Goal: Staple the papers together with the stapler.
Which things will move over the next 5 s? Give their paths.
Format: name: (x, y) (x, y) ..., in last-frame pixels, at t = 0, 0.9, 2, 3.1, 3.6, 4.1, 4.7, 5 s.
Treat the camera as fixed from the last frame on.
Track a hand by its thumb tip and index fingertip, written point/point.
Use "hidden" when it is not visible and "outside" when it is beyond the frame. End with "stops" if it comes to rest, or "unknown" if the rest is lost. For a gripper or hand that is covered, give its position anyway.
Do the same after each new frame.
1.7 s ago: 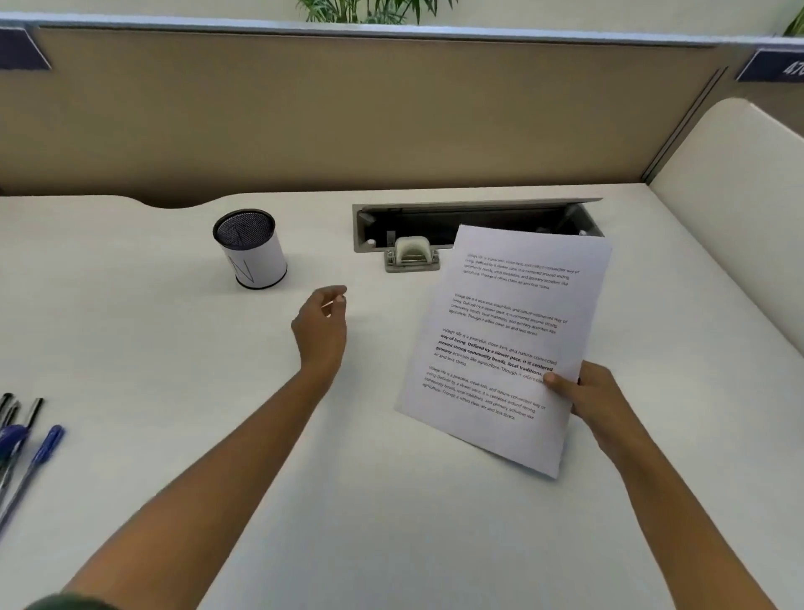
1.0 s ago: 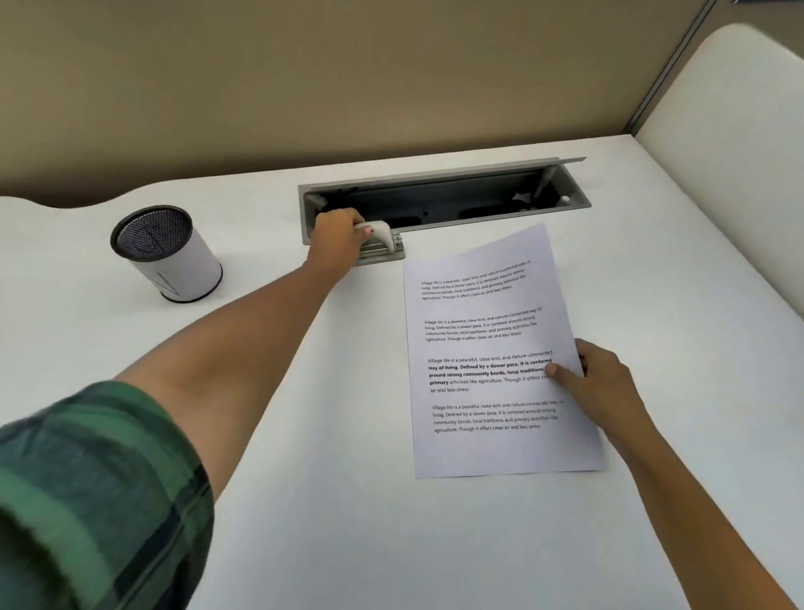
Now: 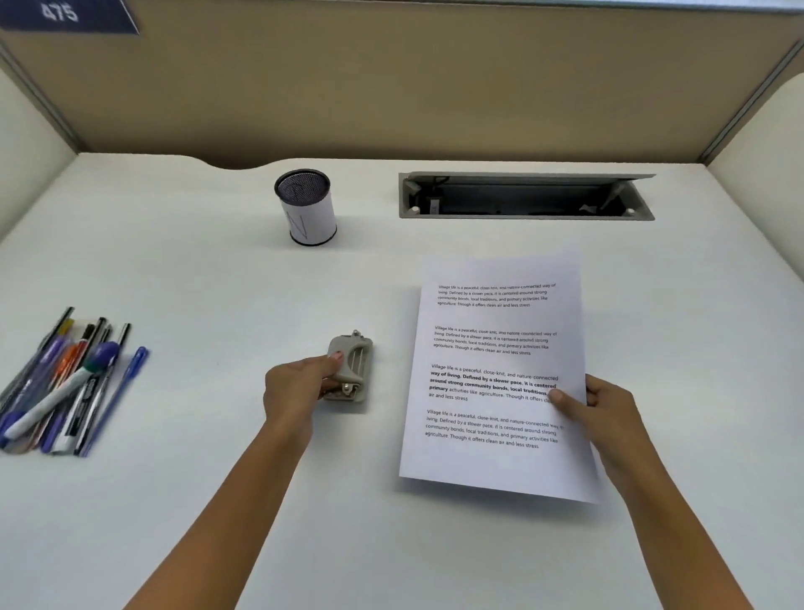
printed white paper sheets: (499, 375) (433, 395) (422, 399) stops
gray metal hole punch: (349, 370) (328, 396) (335, 391) (345, 391) stops
left hand: (340, 360)/(338, 365) (323, 376)/(306, 382) (330, 378)/(322, 382) (320, 320)/(279, 325) (318, 326)/(284, 326) (319, 326)/(284, 326) (312, 333)/(279, 320) (309, 339)/(278, 319)
right hand: (549, 395)/(548, 379) (483, 405)/(480, 391) (471, 409)/(470, 392) stops

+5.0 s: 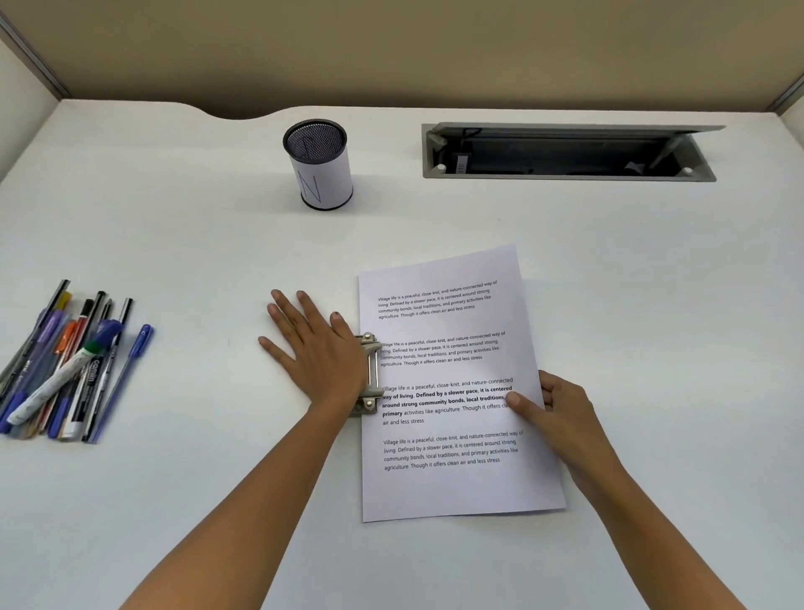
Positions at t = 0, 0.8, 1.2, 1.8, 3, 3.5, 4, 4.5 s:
printed white paper sheets: (454, 386) (452, 389) (450, 387) (453, 389) (453, 386) (455, 387) (474, 383) (493, 385)
gray metal hole punch: (372, 375) (372, 377) (372, 372) (372, 377) (375, 388) (377, 388) (363, 383) (356, 382)
left hand: (328, 317)/(293, 294) (330, 318)/(294, 294) (325, 319)/(288, 295) (328, 321)/(291, 296) (344, 312)/(341, 297) (369, 376)/(370, 329) (341, 372)/(362, 327) (342, 366)/(348, 319)
right hand: (505, 395)/(504, 380) (506, 394)/(504, 380) (506, 395)/(505, 380) (506, 395)/(504, 381) (509, 399)/(506, 382) (507, 400)/(505, 384) (527, 398)/(527, 381) (546, 404)/(547, 385)

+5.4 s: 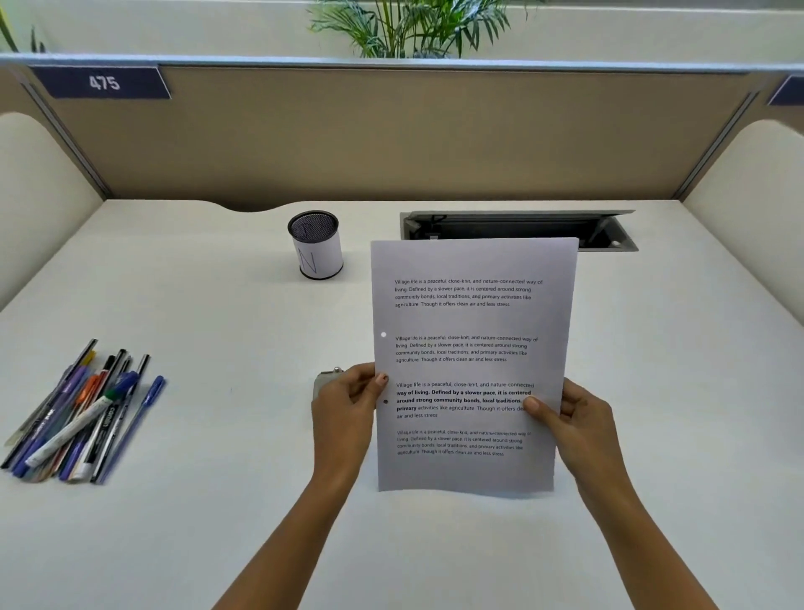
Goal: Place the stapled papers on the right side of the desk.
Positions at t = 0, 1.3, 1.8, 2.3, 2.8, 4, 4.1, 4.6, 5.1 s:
printed white paper sheets: (470, 365) (510, 300) (503, 305) (485, 331) (479, 314) (487, 342) (500, 335) (610, 272) (648, 297)
left hand: (380, 373)/(391, 367) (415, 352)/(422, 347) (414, 362)/(422, 351) (380, 328)/(351, 297) (387, 314)/(381, 302) (385, 345)/(383, 337) (386, 340)/(377, 320) (483, 382)/(462, 346) (495, 397)/(468, 358)
right hand: (523, 402)/(525, 381) (559, 368)/(560, 355) (556, 378)/(555, 370) (593, 323)/(580, 322) (571, 313)/(575, 298) (573, 315)/(569, 314) (590, 301)/(586, 304) (695, 310)/(697, 299) (720, 331)/(723, 323)

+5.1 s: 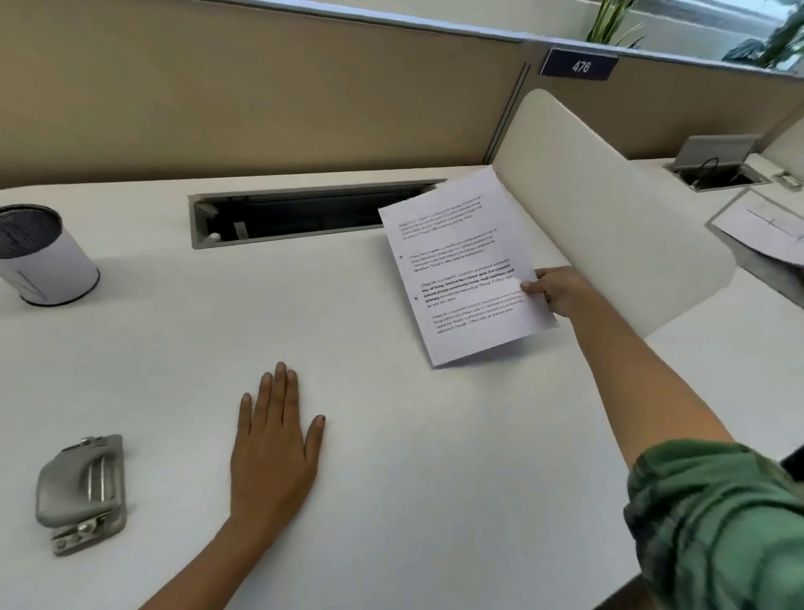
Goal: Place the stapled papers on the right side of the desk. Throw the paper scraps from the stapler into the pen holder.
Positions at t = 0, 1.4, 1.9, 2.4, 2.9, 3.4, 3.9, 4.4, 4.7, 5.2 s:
printed white paper sheets: (465, 267) (473, 282) stops
gray metal hole punch: (83, 493) (83, 493) (83, 493) (88, 490) (22, 526) outside (56, 529) outside outside outside
left hand: (316, 416)/(285, 374) (275, 417)/(259, 381) (49, 477)/(22, 468) (64, 486)/(56, 492) outside outside (19, 524)/(22, 532) outside outside (59, 583)/(19, 528)
right hand: (521, 292)/(523, 283) (417, 283)/(422, 257) (241, 428)/(263, 371) (244, 445)/(266, 388) (245, 444)/(266, 387) (246, 444)/(267, 388) (246, 445)/(267, 388) (245, 445)/(266, 388) (245, 445)/(266, 389) (145, 513)/(137, 504)

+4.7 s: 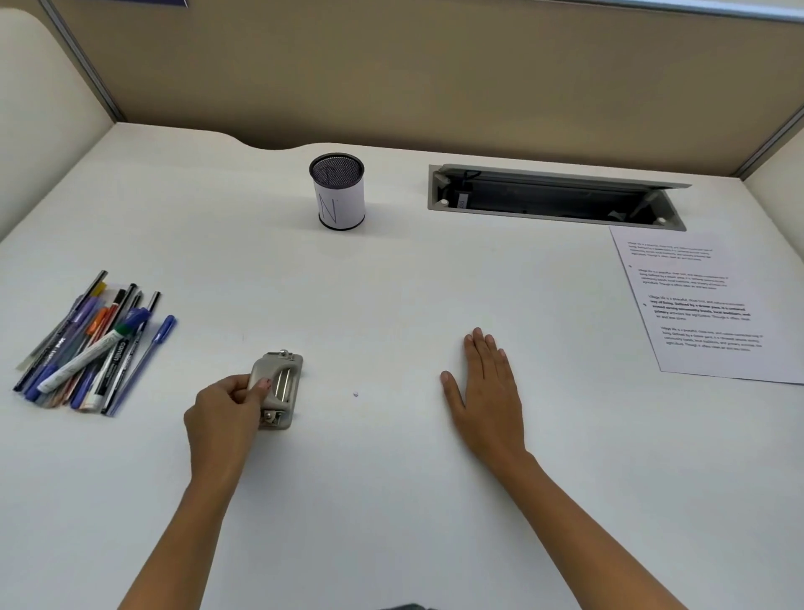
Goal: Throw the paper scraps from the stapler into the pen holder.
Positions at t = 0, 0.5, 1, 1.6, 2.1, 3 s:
tiny paper scrap: (356, 395) (356, 395) (371, 380) (387, 364) (349, 180) hidden
left hand: (261, 379)/(256, 379) (340, 408)/(323, 365) (361, 420)/(329, 377) stops
right hand: (450, 373)/(473, 335) (383, 391)/(378, 382) (359, 384)/(359, 387) (395, 357)/(400, 356) (372, 183)/(358, 188) (379, 177)/(373, 179)

